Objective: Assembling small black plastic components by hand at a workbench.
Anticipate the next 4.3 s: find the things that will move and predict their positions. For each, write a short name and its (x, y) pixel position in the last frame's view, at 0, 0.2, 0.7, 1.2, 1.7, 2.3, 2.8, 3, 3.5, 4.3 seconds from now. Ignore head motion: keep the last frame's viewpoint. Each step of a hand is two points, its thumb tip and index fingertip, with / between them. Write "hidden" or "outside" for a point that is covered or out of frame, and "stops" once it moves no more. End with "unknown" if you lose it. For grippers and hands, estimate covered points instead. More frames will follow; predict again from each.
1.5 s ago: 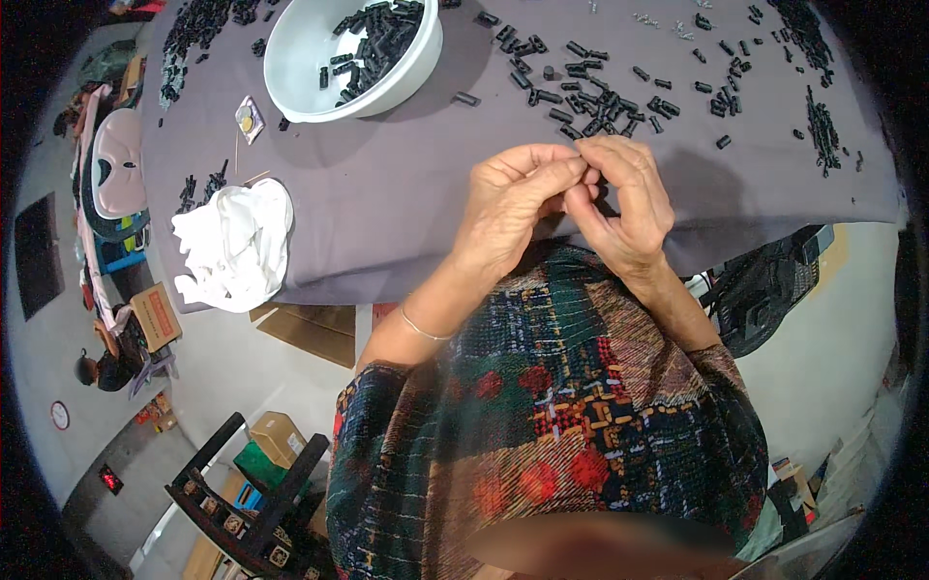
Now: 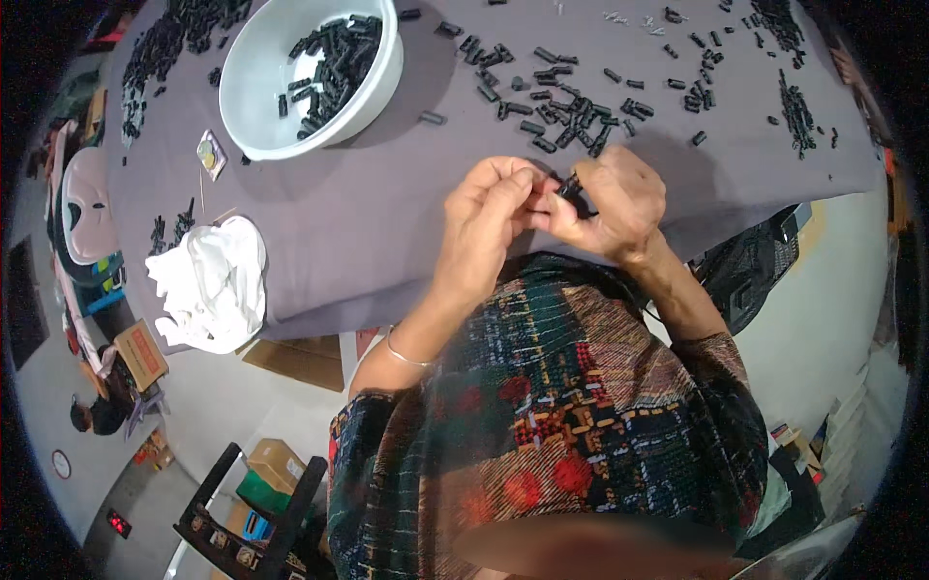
black plastic tube assembly: (566, 186) (558, 191) (506, 178) hidden hidden hidden hidden hidden hidden hidden
short black plastic sleeve: hidden hidden hidden (669, 89) (579, 156) (560, 198) (549, 230) (549, 237) (538, 199) (535, 201)
left hand: (518, 170)/(535, 174) (529, 188)/(543, 187) (490, 183)/(478, 169) (379, 119)/(367, 100) (546, 176)/(555, 163) (540, 200)/(548, 198) (531, 227)/(549, 225) (530, 233)/(547, 230) (529, 208)/(530, 196) (532, 212)/(530, 197)
right hand: (557, 191)/(578, 175) (556, 196)/(585, 200) (592, 169)/(604, 140) (674, 98)/(678, 90) (587, 168)/(600, 150) (574, 210)/(568, 183) (562, 231)/(562, 218) (561, 239)/(564, 226) (655, 72)/(654, 63) (638, 50)/(636, 39)

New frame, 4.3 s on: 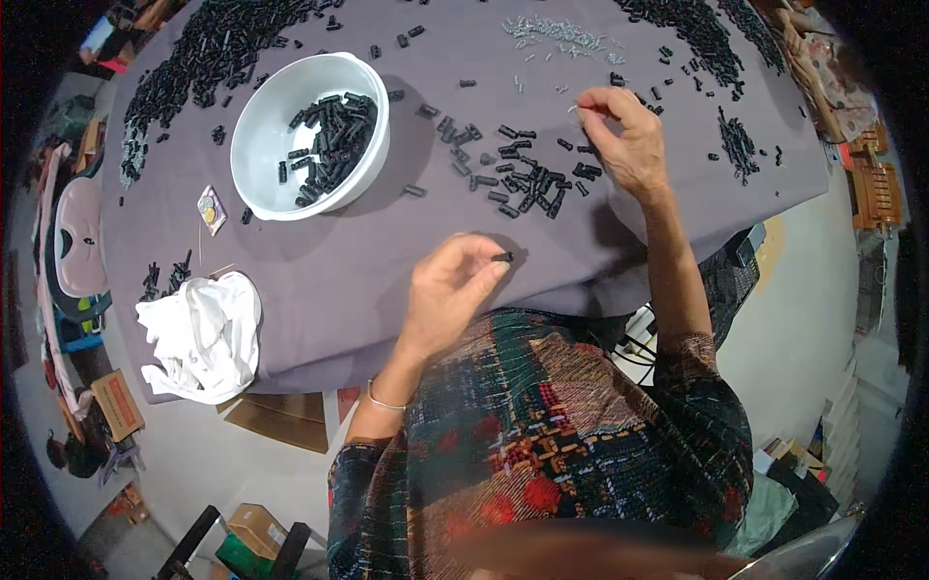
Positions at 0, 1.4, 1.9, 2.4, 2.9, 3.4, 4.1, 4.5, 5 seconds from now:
short black plastic sleeve: (502, 258) (509, 252) (504, 254) (504, 248) (503, 252) (509, 246) stops
small metal spring: (572, 109) (520, 253) hidden hidden hidden hidden hidden hidden hidden
thin black plastic pin: hidden hidden hidden (578, 147) (571, 143) (551, 199) (532, 240) (530, 244) (525, 243)
right hand: (585, 114)/(583, 104) (532, 259)/(529, 246) (571, 212)/(570, 202) (591, 159)/(590, 154) (574, 144)/(574, 135) (558, 206)/(556, 192) (548, 246)/(547, 232) (546, 247)/(547, 236) (540, 246)/(538, 234)

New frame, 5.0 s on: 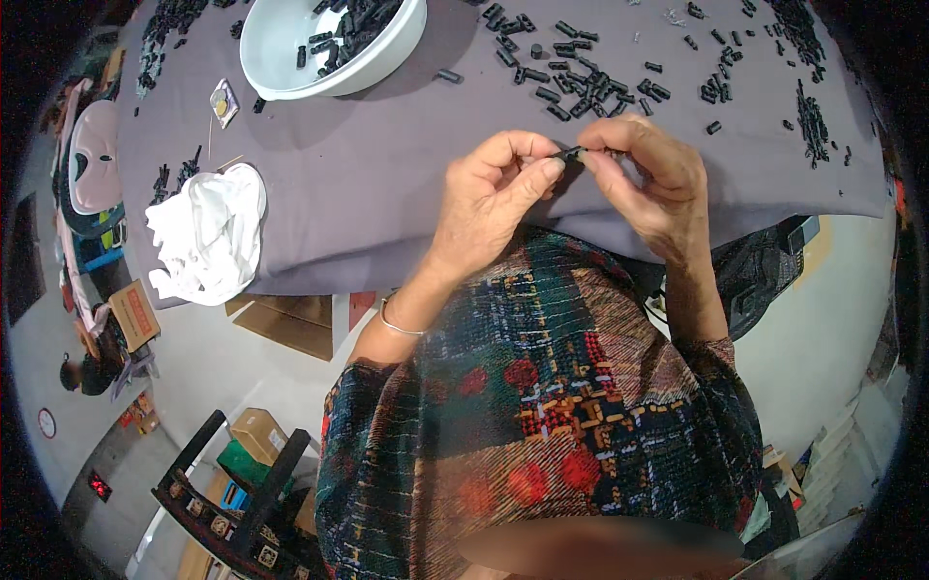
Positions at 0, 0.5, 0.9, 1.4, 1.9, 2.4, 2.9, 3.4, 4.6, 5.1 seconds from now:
short black plastic sleeve: (560, 155) (558, 151) (550, 144) (565, 145) (565, 147) (563, 142) (567, 150) (556, 153) (416, 73) hidden
left hand: (553, 164)/(553, 160) (553, 158)/(554, 157) (545, 149)/(547, 151) (546, 140)/(560, 146) (552, 142)/(563, 152) (551, 142)/(561, 152) (555, 147)/(561, 153) (521, 134)/(541, 134) (412, 86)/(395, 71) (393, 52)/(382, 34)
right hand: (592, 157)/(591, 141) (585, 155)/(583, 140) (568, 156)/(570, 135) (561, 166)/(575, 127) (557, 167)/(567, 130) (551, 171)/(559, 122) (553, 174)/(568, 135) (557, 159)/(568, 139) (669, 105)/(671, 95) (660, 110)/(664, 95)

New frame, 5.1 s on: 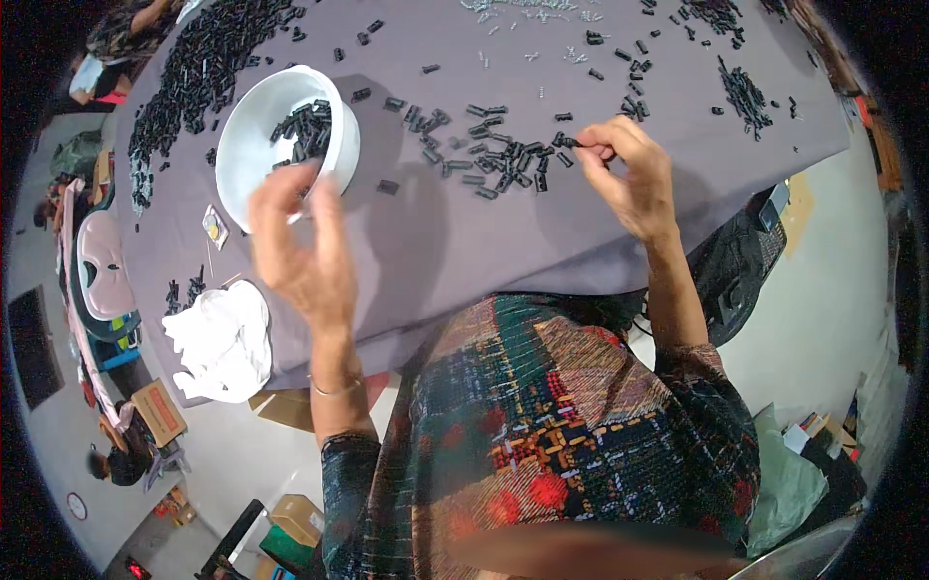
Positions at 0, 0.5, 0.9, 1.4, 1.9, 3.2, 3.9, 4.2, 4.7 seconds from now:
short black plastic sleeve: (570, 142) (516, 197) (457, 209) (471, 209) (488, 225) (501, 269) (477, 232) (481, 219) (485, 244)
small metal spring: hidden hidden hidden hidden (507, 216) (505, 271) hidden hidden hidden
thin black plastic pin: hidden hidden hidden hidden hidden hidden (567, 109) (523, 188) (497, 237)
left hand: (335, 182)/(321, 170) (508, 208)/(511, 194) (459, 215)/(455, 207) (462, 222)/(461, 201) (477, 235)/(478, 217) (486, 267)/(502, 254) (461, 235)/(476, 231) (465, 226)/(479, 216) (468, 253)/(482, 240)
right hand: (586, 151)/(584, 137) (530, 206)/(533, 194) (545, 164)/(538, 146) (555, 81)/(555, 76) (527, 212)/(517, 200) (513, 269)/(506, 254) (580, 116)/(574, 105) (540, 198)/(532, 182) (515, 239)/(509, 228)

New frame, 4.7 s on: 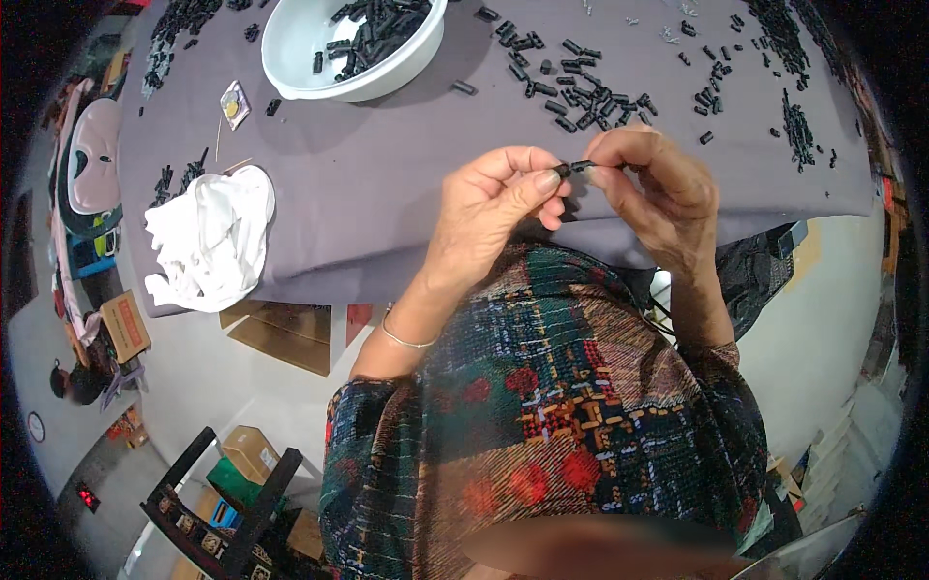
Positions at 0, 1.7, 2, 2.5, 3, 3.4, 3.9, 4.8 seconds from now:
thin black plastic pin: (581, 165) (547, 158) (561, 165) hidden hidden hidden hidden hidden
left hand: (545, 173)/(556, 167) (526, 171)/(539, 172) (531, 170)/(549, 172) (553, 171)/(567, 173) (547, 156)/(556, 159) (538, 148)/(558, 160) (535, 155)/(557, 168) (555, 170)/(566, 182)
right hand: (596, 173)/(599, 158) (552, 185)/(554, 160) (559, 188)/(567, 153) (565, 186)/(566, 157) (554, 178)/(567, 130) (553, 182)/(567, 142) (559, 180)/(579, 148) (558, 190)/(571, 151)

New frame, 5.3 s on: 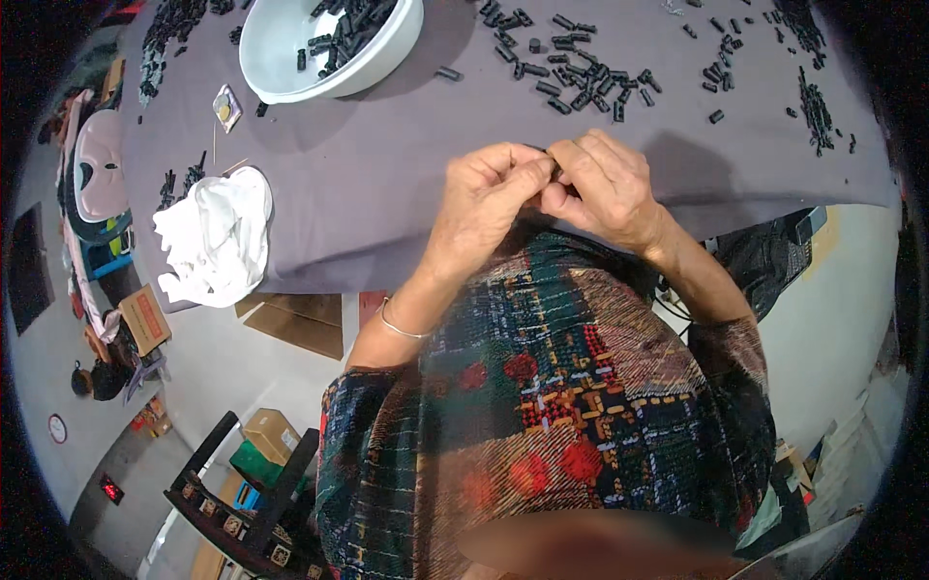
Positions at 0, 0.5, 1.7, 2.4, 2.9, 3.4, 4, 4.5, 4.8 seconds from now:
short black plastic sleeve: (553, 164) (558, 160) (482, 132) hidden hidden hidden hidden hidden hidden
left hand: (542, 161)/(554, 173) (531, 153)/(561, 170) (472, 144)/(467, 129) (340, 34)/(319, 17) (491, 87)/(501, 62) (540, 64)/(546, 50) (515, 101)/(517, 83) (511, 100)/(515, 88) (512, 104)/(509, 93)
right hand: (554, 180)/(554, 151) (554, 171)/(558, 142) (579, 113)/(573, 94) (556, 113)/(541, 88) (589, 93)/(574, 63) (622, 67)/(613, 44) (613, 71)/(603, 56) (579, 85)/(568, 68) (605, 54)/(597, 40)

